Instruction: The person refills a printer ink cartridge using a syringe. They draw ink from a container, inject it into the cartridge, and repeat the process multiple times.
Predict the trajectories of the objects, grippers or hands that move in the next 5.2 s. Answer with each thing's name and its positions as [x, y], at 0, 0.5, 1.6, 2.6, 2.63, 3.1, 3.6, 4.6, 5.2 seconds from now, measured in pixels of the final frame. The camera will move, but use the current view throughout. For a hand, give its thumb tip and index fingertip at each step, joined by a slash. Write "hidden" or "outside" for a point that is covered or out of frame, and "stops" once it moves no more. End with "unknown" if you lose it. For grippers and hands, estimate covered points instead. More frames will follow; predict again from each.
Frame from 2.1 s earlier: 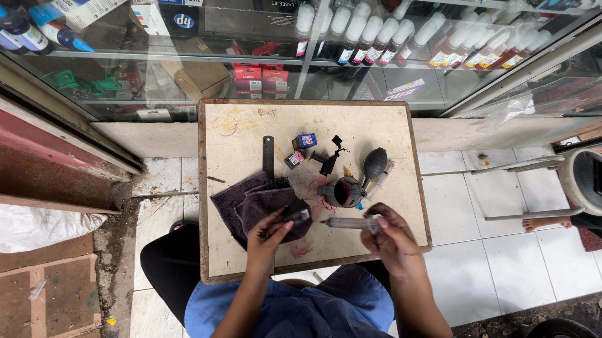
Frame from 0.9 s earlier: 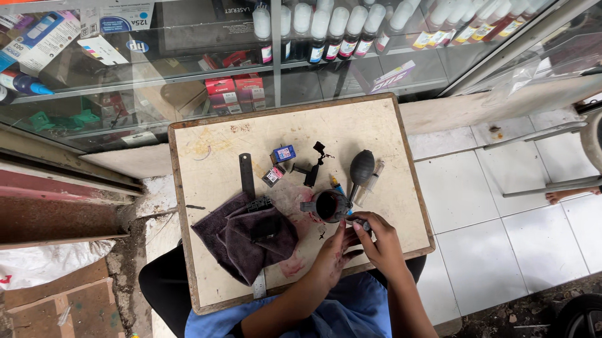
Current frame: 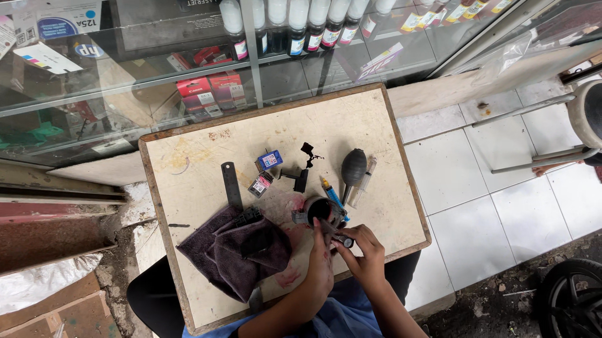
clear plastic syringe with needle: [336, 235] [340, 232] [347, 217] [333, 198] stops
left hand: [315, 224]/[334, 214] [322, 235]/[337, 232] [343, 250]/[332, 246] [332, 205]/[333, 198] stops
right hand: [334, 242]/[339, 233] [341, 237]/[342, 229] [342, 222]/[345, 207] [327, 197]/[328, 189] [327, 197]/[329, 189] [327, 200]/[332, 190] [325, 198]/[332, 187] stops

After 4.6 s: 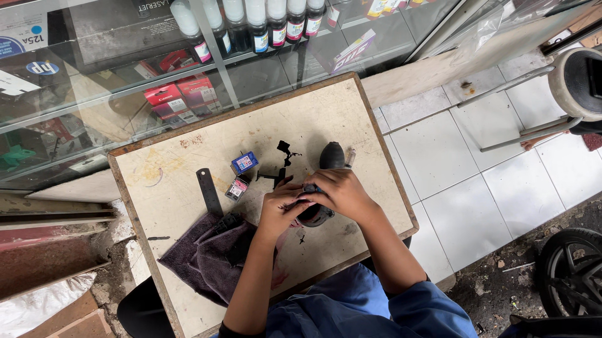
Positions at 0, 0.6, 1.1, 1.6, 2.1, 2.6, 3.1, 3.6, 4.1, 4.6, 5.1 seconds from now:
black ink cartridge: [240, 247] [240, 247] [240, 247] [240, 247] [240, 247] [236, 254] [231, 261] [224, 261] [215, 261] [216, 262] [218, 267]
clear plastic syringe with needle: [309, 191] [308, 190] [308, 190] [308, 190] [308, 189] [337, 202] [331, 213] [329, 226] [337, 215] stops
left hand: [310, 200]/[311, 196] [310, 201]/[312, 197] [310, 201]/[310, 197] [310, 200]/[310, 196] [310, 199]/[310, 196] [277, 239]/[267, 218] [238, 274]/[223, 253] [223, 282]/[212, 274] [208, 281]/[200, 275] [210, 283]/[205, 273] [208, 290]/[204, 276]
right hand: [301, 194]/[306, 183] [301, 193]/[306, 183] [301, 193]/[307, 184] [302, 193]/[307, 184] [302, 193]/[306, 183] [332, 210]/[339, 196] [333, 217]/[332, 210] [335, 226]/[329, 216] [357, 212]/[340, 207] [348, 224]/[335, 215] [350, 217]/[336, 209]

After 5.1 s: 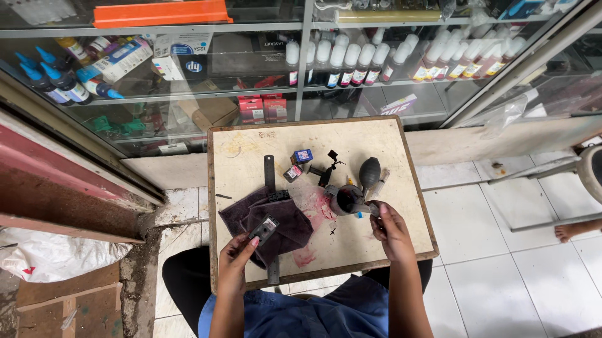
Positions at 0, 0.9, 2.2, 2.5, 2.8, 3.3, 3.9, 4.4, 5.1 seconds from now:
black ink cartridge: [264, 230] [269, 239] [284, 227] [284, 225] [283, 225] [285, 222] stops
clear plastic syringe with needle: [371, 208] [368, 208] [348, 252] [344, 252] [343, 252] [342, 248] stops
left hand: [256, 241]/[254, 232] [263, 249]/[260, 243] [282, 244]/[274, 229] [282, 244]/[272, 225] stops
right hand: [382, 207]/[370, 203] [388, 206]/[371, 201] [392, 260]/[370, 252] [385, 262]/[365, 254] [385, 263]/[363, 255] [382, 256]/[359, 249] stops

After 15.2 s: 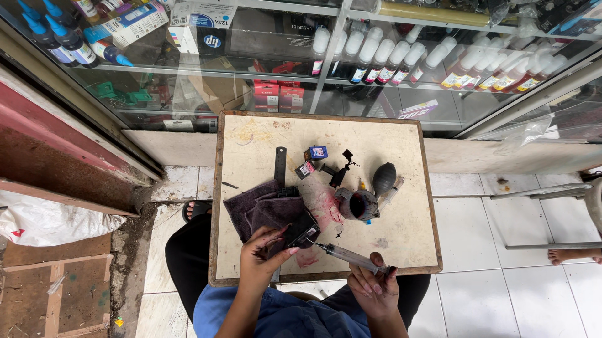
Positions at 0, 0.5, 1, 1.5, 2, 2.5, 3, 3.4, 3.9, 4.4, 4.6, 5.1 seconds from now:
black ink cartridge: [300, 230] [300, 230] [300, 230] [301, 231] [301, 230] [300, 227] [279, 220] [283, 219] [305, 233] [290, 222] stops
clear plastic syringe with needle: [355, 258] [354, 258] [354, 258] [354, 259] [354, 259] [355, 256] [399, 247] [386, 218] [385, 206] [377, 192] stops
left hand: [296, 250]/[288, 227] [297, 250]/[288, 229] [297, 250]/[288, 228] [297, 250]/[288, 229] [297, 250]/[288, 229] [294, 247]/[285, 227] [272, 229]/[270, 218] [278, 224]/[271, 213] [318, 237]/[318, 221] [376, 201]/[375, 188] [371, 199]/[372, 192] [371, 198]/[375, 192]
right hand: [395, 272]/[380, 267] [394, 271]/[380, 268] [393, 271]/[380, 268] [393, 272]/[380, 269] [394, 271]/[380, 269] [392, 268]/[379, 265] [437, 263]/[425, 258] [400, 220]/[389, 213] [393, 199]/[383, 199] [380, 180]/[382, 182] [378, 184]/[379, 179] [381, 184]/[379, 177]

